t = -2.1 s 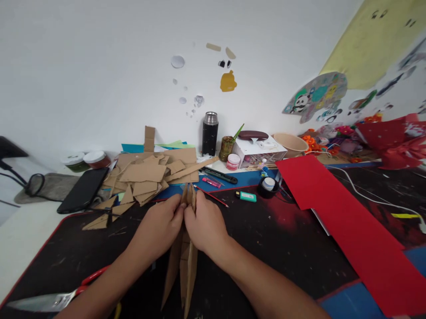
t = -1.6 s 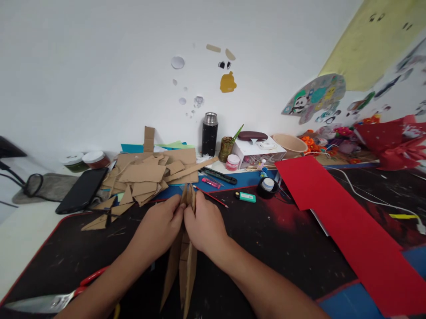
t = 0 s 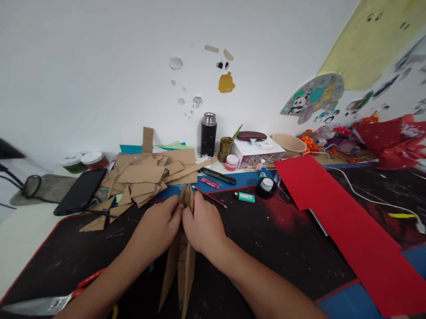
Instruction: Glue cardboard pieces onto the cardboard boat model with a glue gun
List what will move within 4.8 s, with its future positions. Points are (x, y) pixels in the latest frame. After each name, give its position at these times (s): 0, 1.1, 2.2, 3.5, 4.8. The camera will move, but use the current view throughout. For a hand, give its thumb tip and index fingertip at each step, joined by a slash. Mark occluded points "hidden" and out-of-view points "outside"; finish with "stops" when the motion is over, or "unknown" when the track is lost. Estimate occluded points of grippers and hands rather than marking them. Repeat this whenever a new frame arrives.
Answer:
right hand: (187, 207)/(188, 204) (187, 206)/(188, 205) (186, 206)/(188, 204) (184, 205)/(185, 204) (183, 194)/(184, 197)

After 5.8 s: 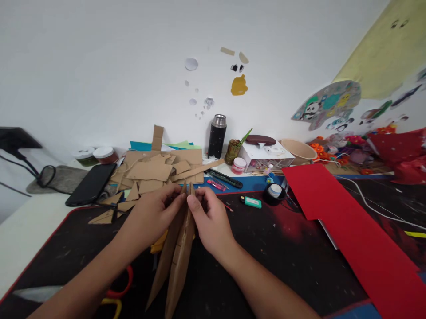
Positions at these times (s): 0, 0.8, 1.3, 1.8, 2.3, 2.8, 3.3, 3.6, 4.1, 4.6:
cardboard boat model: (177, 246) (178, 249) (175, 247) (170, 249) (167, 251) (166, 253) (166, 252) (167, 251) (168, 248) (170, 248)
left hand: (185, 195)/(183, 203) (185, 195)/(183, 202) (184, 194)/(181, 204) (181, 196)/(178, 207) (181, 198)/(178, 210) (180, 200)/(178, 211) (181, 201)/(180, 212) (181, 201)/(180, 212) (182, 199)/(182, 212) (182, 198)/(183, 210)
right hand: (187, 196)/(188, 199) (188, 196)/(190, 199) (186, 199)/(189, 202) (184, 201)/(187, 204) (182, 203)/(188, 208) (181, 204)/(186, 210) (183, 204)/(189, 209) stops

